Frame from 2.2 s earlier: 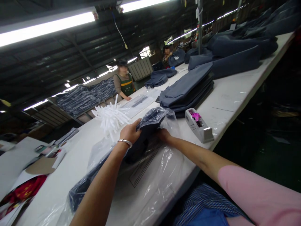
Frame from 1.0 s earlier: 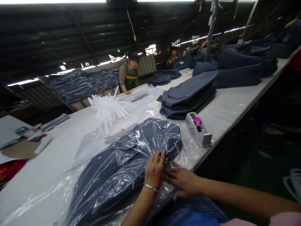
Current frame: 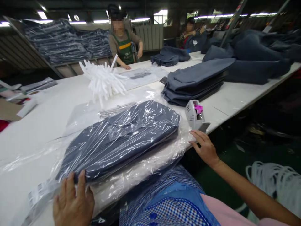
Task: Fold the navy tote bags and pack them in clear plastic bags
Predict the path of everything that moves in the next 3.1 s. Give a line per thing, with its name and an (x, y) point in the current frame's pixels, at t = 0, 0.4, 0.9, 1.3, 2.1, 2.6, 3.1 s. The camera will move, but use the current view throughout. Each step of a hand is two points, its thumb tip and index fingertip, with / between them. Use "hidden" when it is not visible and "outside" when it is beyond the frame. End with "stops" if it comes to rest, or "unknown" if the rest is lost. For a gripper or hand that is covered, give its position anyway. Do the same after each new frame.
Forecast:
left hand: (94, 189)/(85, 173) (142, 156)/(146, 141) (139, 151)/(135, 136) (140, 151)/(135, 137) (142, 147)/(141, 133) (144, 151)/(147, 138) (142, 151)/(143, 138)
right hand: (191, 141)/(189, 132) (188, 141)/(189, 133) (192, 137)/(197, 128) (204, 135)/(201, 129) (189, 140)/(191, 142) (197, 141)/(202, 133) (208, 137)/(209, 136)

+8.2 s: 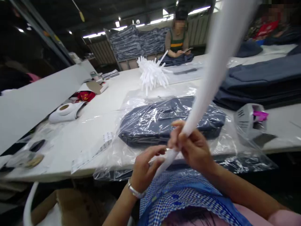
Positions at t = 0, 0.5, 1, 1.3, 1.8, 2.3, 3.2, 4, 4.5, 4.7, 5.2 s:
folded navy tote bag: (169, 121) (169, 121) (169, 121) (169, 121) (169, 121) (169, 121) hidden (169, 119) (163, 117) (161, 119) (167, 116)
clear plastic bag: (172, 132) (172, 134) (170, 134) (175, 133) (193, 130) (197, 125) (174, 128) (170, 126) (164, 123) (163, 125) (168, 124)
long white foam tube: (207, 91) (272, 205) (263, 198) (259, 195) (202, 158) (165, 138) hidden hidden hidden hidden hidden
left hand: (165, 158)/(165, 147) (170, 144)/(171, 144) (169, 147)/(170, 146) (169, 141)/(171, 141) (182, 110)/(179, 114) (184, 116)/(179, 121) (179, 147)/(180, 152) (173, 141)/(175, 143) (151, 140)/(150, 128) (153, 144)/(152, 129) (150, 145)/(150, 132)
right hand: (183, 136)/(174, 123) (287, 199)/(273, 201) unknown

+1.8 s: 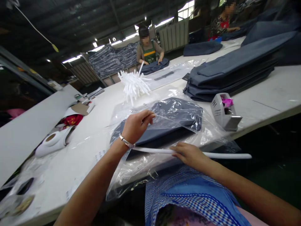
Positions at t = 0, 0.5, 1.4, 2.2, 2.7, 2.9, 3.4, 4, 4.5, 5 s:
folded navy tote bag: (159, 124) (159, 124) hidden (152, 125) (145, 125) (145, 127) (148, 123) stops
clear plastic bag: (161, 133) (158, 129) (152, 134) (151, 132) (147, 131) (146, 132) (149, 130) (149, 133) (150, 133) (146, 131)
long white foam tube: (188, 153) (155, 143) hidden hidden hidden hidden hidden hidden hidden hidden
left hand: (154, 116)/(154, 120) (156, 121)/(155, 126) (166, 149)/(169, 153) (159, 144)/(163, 146) (142, 149)/(138, 137) (144, 152)/(141, 138) (143, 153)/(140, 141) (142, 149)/(139, 138) stops
right hand: (174, 154)/(170, 150) (142, 154)/(144, 151) unknown

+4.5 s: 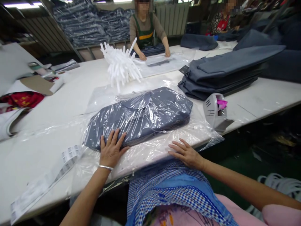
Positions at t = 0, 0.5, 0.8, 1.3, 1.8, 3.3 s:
folded navy tote bag: (139, 118) (139, 118) (139, 118) (141, 117) (147, 116) (153, 115)
clear plastic bag: (141, 130) (140, 129) (140, 126) (139, 120) (143, 119) (151, 116)
left hand: (128, 145)/(125, 132) (128, 146)/(126, 134) (126, 147)/(129, 136) (121, 146)/(128, 137) (110, 159)/(117, 152) (80, 136)/(80, 143)
right hand: (178, 157)/(169, 153) (178, 141)/(169, 140) (175, 133)/(168, 132) (157, 117)/(158, 118) (157, 117)/(159, 119) (156, 116)/(161, 119)

